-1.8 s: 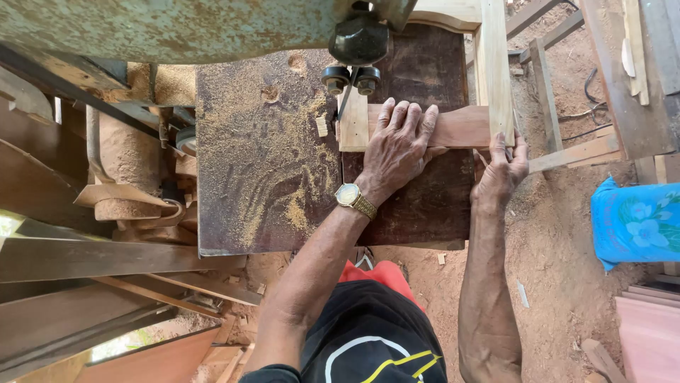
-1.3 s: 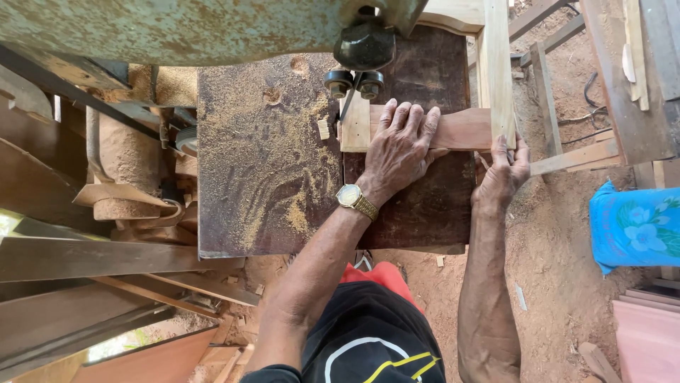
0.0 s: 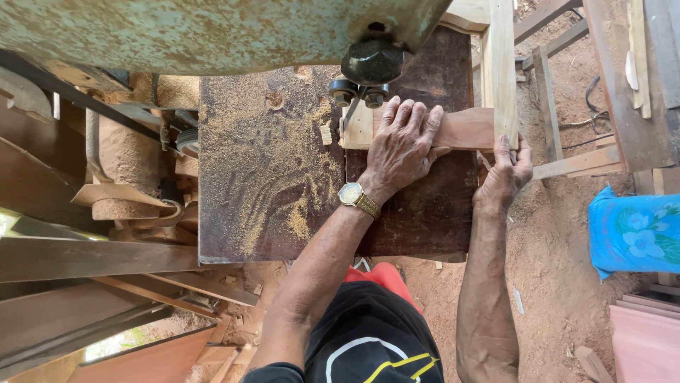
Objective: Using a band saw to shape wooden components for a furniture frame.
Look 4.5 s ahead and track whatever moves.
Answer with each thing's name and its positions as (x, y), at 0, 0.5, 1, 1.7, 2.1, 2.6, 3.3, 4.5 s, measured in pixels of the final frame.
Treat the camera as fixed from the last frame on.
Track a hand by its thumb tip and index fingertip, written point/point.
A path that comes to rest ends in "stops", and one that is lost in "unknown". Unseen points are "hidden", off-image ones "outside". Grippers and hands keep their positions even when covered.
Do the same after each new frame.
square wooden furniture frame: (431, 72) (432, 71) (452, 98) (456, 231) (433, 246) (422, 233) (419, 224) (419, 224)
left hand: (450, 149)/(436, 105) (452, 145)/(435, 102) (451, 171)/(457, 139) (396, 303)/(414, 271) (411, 344)/(407, 301) (379, 254)/(351, 193) (376, 246)/(361, 200) (375, 245)/(362, 200)
right hand: (505, 136)/(511, 129) (504, 136)/(510, 130) (522, 175)/(529, 167) (546, 244)/(533, 235) (497, 317)/(514, 300) (492, 314)/(499, 285) (485, 299)/(501, 277) (485, 299)/(499, 279)

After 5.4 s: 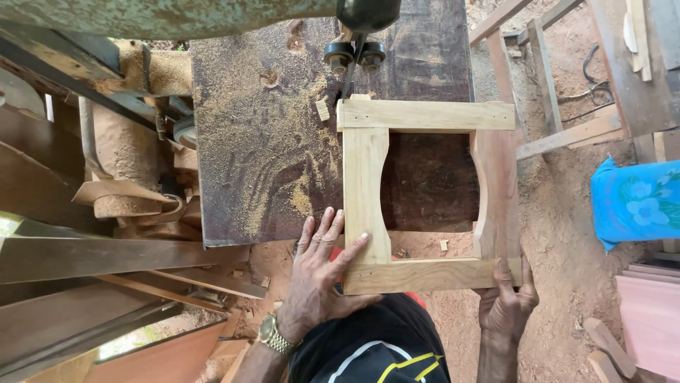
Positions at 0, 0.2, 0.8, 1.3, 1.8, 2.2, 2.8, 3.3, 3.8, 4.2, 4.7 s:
square wooden furniture frame: (429, 195) (428, 193) (430, 191) (430, 189) (429, 185) (431, 182) (430, 181) (429, 179) (428, 175) (433, 131) (438, 115)
left hand: (380, 299)/(367, 233) (382, 295)/(368, 232) (382, 292)/(368, 227) (381, 289)/(366, 226) (382, 288)/(365, 222) (382, 287)/(365, 221) (378, 283)/(362, 220) (376, 281)/(360, 219) (373, 277)/(357, 216) (383, 233)/(365, 208) (365, 237)/(354, 228)
right hand: (500, 264)/(512, 244) (498, 265)/(513, 244) (499, 262)/(511, 242) (499, 259)/(511, 240) (500, 255)/(511, 236) (499, 254)/(509, 235) (498, 251)/(509, 231) (495, 252)/(508, 231) (495, 245)/(506, 225) (503, 201)/(515, 186) (513, 178)/(521, 167)

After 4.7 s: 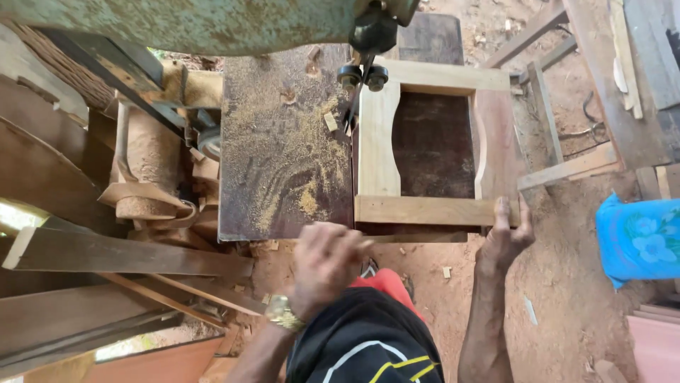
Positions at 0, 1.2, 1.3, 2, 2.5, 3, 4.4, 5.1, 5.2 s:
square wooden furniture frame: (438, 144) (426, 95) (426, 94) (428, 91) (428, 87) (428, 86) (426, 81) stops
left hand: (370, 245)/(360, 236) (440, 171)/(428, 134) (440, 170)/(428, 133) (441, 166)/(428, 131) (439, 164)/(427, 127) (440, 161)/(428, 125) (439, 157)/(425, 120) stops
right hand: (506, 201)/(513, 192) (495, 160)/(495, 155) (494, 160)/(496, 154) (494, 157)/(497, 148) (494, 153)/(500, 145) (495, 152)/(495, 145) (487, 148)/(500, 141) stops

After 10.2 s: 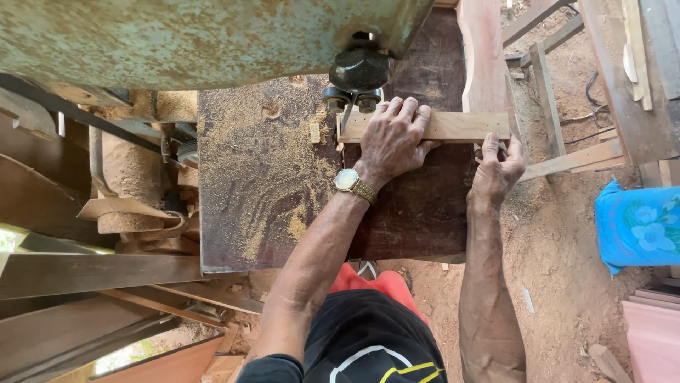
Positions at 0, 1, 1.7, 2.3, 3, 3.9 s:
square wooden furniture frame: (424, 62) (458, 124) (486, 228) (426, 237) (440, 226) (427, 220)
left hand: (437, 146)/(424, 106) (463, 206)/(472, 171) (412, 267)/(387, 226) (355, 290)/(341, 283) (384, 251)/(350, 191) (369, 250)/(358, 214)
right hand: (493, 132)/(496, 128) (519, 172)/(511, 175) (565, 249)/(552, 234) (496, 317)/(503, 287) (513, 284)/(528, 267) (501, 280)/(511, 259)

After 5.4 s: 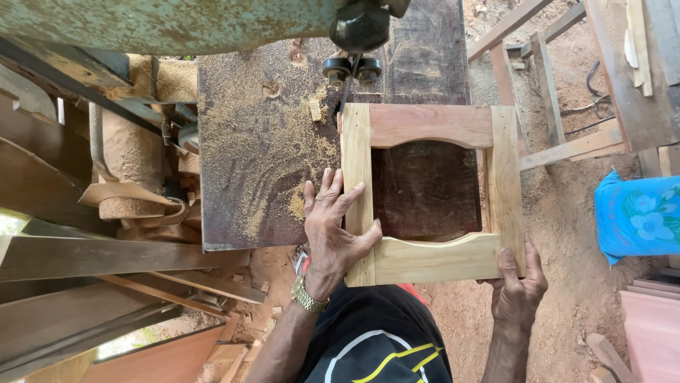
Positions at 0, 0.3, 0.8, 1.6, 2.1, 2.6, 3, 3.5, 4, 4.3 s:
square wooden furniture frame: (432, 193) (433, 192) (433, 189) (433, 183) (433, 177) (437, 148) (430, 101) (426, 76) (424, 69) (425, 67)
left hand: (374, 221)/(361, 184) (374, 219)/(360, 182) (374, 215)/(360, 178) (374, 210)/(354, 176) (373, 204)/(351, 170) (453, 247)/(438, 193) (442, 182)/(434, 140) (439, 159)/(426, 116) (440, 154)/(426, 110) (439, 152)/(426, 109)
right hand: (507, 251)/(517, 232) (507, 248)/(516, 230) (506, 246)/(520, 229) (507, 240)/(516, 222) (506, 236)/(518, 216) (514, 206)/(520, 190) (507, 165)/(515, 156) (501, 141)/(510, 137) (498, 142)/(510, 129) (499, 139)/(509, 126)

